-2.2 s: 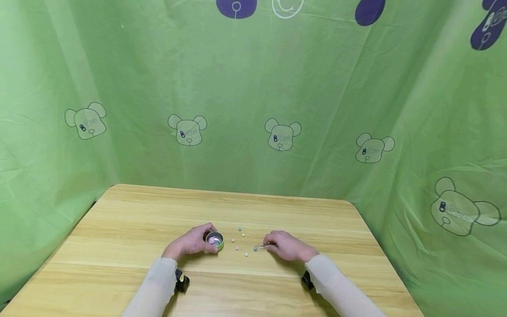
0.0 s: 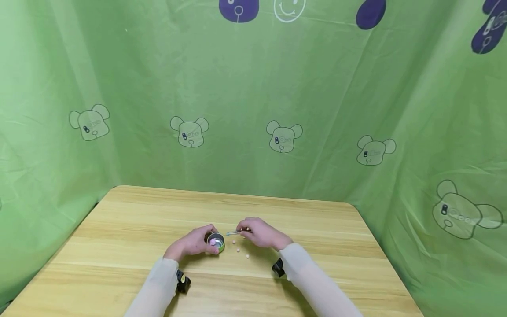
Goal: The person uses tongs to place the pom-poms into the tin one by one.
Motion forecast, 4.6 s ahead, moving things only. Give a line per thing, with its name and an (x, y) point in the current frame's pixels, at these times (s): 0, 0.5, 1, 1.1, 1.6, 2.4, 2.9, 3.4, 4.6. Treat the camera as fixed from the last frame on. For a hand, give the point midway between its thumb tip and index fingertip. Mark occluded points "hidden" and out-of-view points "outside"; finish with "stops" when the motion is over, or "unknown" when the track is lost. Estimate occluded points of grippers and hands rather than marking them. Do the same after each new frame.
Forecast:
small metal tongs: (238, 232) (229, 234) (227, 236) (227, 235) (230, 235) (248, 236) (258, 240) (260, 248) (257, 252)
blue pom-pom: (228, 233) (219, 237) (217, 239) (217, 239) (219, 242) hidden hidden hidden hidden
right hand: (251, 232) (243, 234) (240, 234) (240, 234) (243, 234) (260, 236) (268, 240) (273, 248) (271, 251)

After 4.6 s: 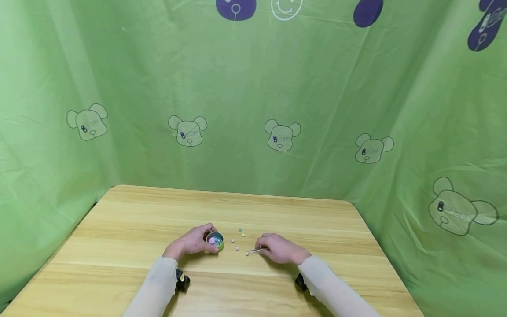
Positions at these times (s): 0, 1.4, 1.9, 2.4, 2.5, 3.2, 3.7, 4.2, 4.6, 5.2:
small metal tongs: (256, 250) (253, 233) (250, 230) (247, 229) (246, 229) (239, 226) (233, 228) (229, 230) stops
white pom-pom: (246, 254) (243, 235) (240, 231) (236, 230) (235, 230) (228, 228) (222, 230) (218, 233) (217, 235) hidden
right hand: (270, 249) (265, 233) (263, 229) (259, 228) (258, 228) (252, 226) (246, 227) (242, 230) stops

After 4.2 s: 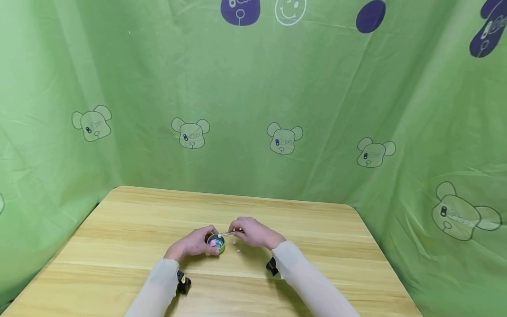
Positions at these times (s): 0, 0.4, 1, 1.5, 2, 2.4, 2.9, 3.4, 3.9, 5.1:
small metal tongs: (231, 232) (229, 234) (230, 235) (238, 233) (251, 230) (254, 233) stops
right hand: (243, 232) (242, 234) (243, 235) (251, 233) (262, 230) (267, 232) stops

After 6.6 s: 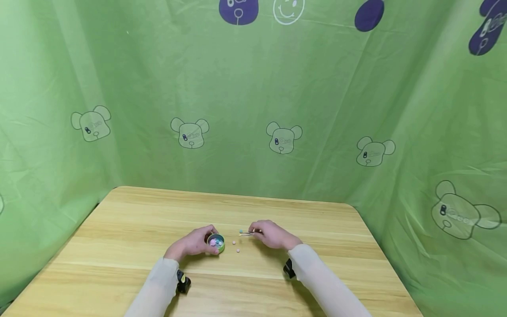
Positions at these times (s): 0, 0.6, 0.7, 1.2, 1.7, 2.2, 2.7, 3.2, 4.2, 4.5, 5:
small metal tongs: (250, 233) (246, 232) (245, 232) (240, 234) (233, 236) (230, 237) (230, 237) (237, 234) (251, 229) stops
yellow pom-pom: (240, 234) (235, 234) (234, 234) (230, 234) (222, 238) (220, 240) (219, 243) hidden hidden hidden hidden
right hand: (263, 232) (258, 232) (257, 232) (252, 232) (246, 235) (243, 236) (243, 236) (251, 233) (264, 229) stops

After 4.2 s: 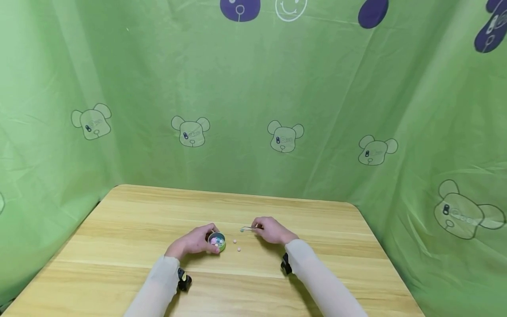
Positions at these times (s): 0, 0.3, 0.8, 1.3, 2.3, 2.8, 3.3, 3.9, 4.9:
small metal tongs: (252, 228) (252, 228) (252, 229) (252, 230) (248, 231) (247, 230) (244, 230) (238, 230) (228, 232)
mint green pom-pom: (242, 230) (242, 230) (242, 230) (243, 231) (238, 232) (236, 231) (233, 231) (226, 231) (218, 235)
right hand: (265, 228) (265, 228) (265, 229) (265, 230) (260, 230) (259, 230) (256, 230) (249, 230) (241, 231)

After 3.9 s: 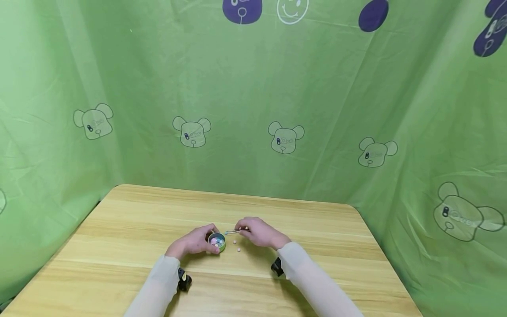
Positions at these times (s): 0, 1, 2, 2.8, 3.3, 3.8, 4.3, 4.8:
small metal tongs: (238, 231) (229, 232) (236, 231) (245, 237) stops
right hand: (249, 230) (241, 232) (249, 231) (258, 237) stops

